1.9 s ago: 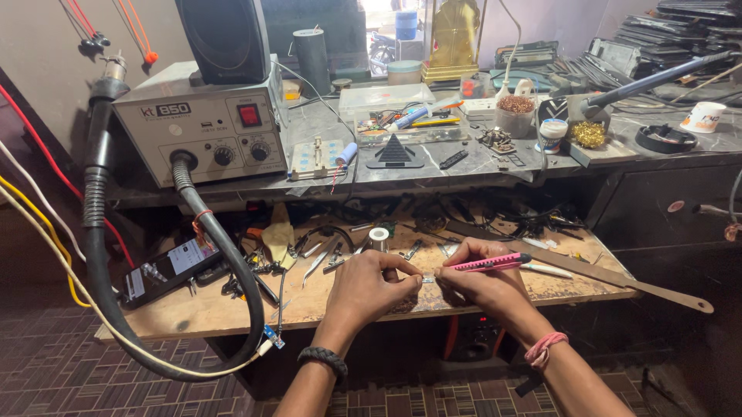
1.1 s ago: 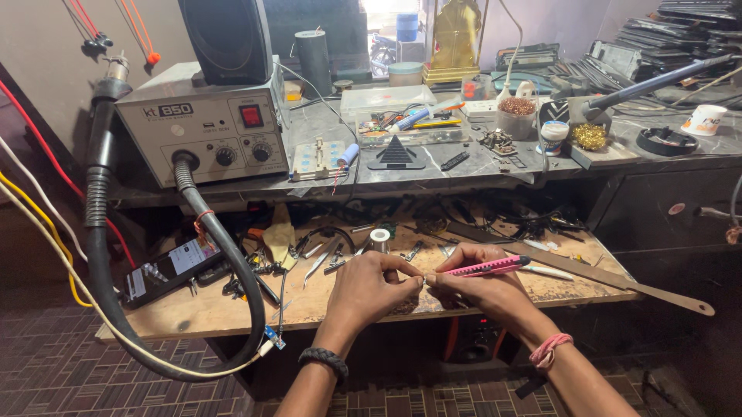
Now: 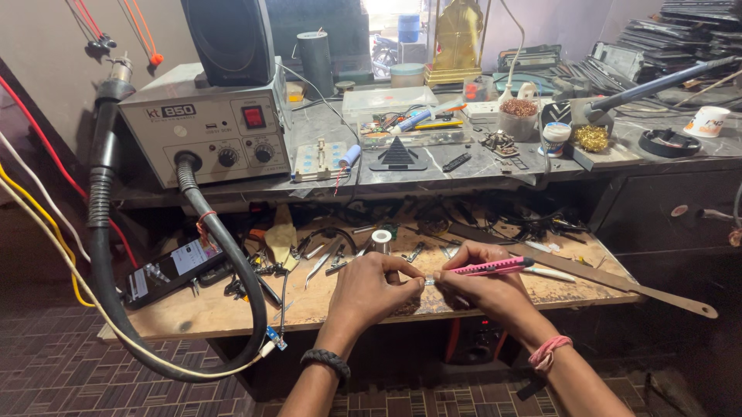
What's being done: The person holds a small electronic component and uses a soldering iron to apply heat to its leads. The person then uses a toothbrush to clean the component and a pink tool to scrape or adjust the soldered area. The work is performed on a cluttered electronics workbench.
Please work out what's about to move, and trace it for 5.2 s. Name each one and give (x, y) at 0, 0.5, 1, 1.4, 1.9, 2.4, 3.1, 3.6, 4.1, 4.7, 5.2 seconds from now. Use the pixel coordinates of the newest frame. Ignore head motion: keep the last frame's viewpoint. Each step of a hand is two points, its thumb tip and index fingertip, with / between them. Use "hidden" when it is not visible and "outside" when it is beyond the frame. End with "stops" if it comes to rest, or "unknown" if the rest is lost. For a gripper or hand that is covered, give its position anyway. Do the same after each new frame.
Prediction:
pink utility knife: (486, 268) (488, 264) (495, 256) (490, 257) (484, 262) (483, 270) (484, 269) stops
right hand: (438, 271)/(447, 273) (437, 271)/(446, 272) (473, 227)/(454, 263) (452, 266)/(446, 263) (441, 270)/(443, 274) (440, 274)/(445, 278) (444, 276)/(449, 278) (443, 270)/(452, 273) (450, 266)/(454, 268) (448, 274)/(452, 276) (445, 279)/(453, 282)

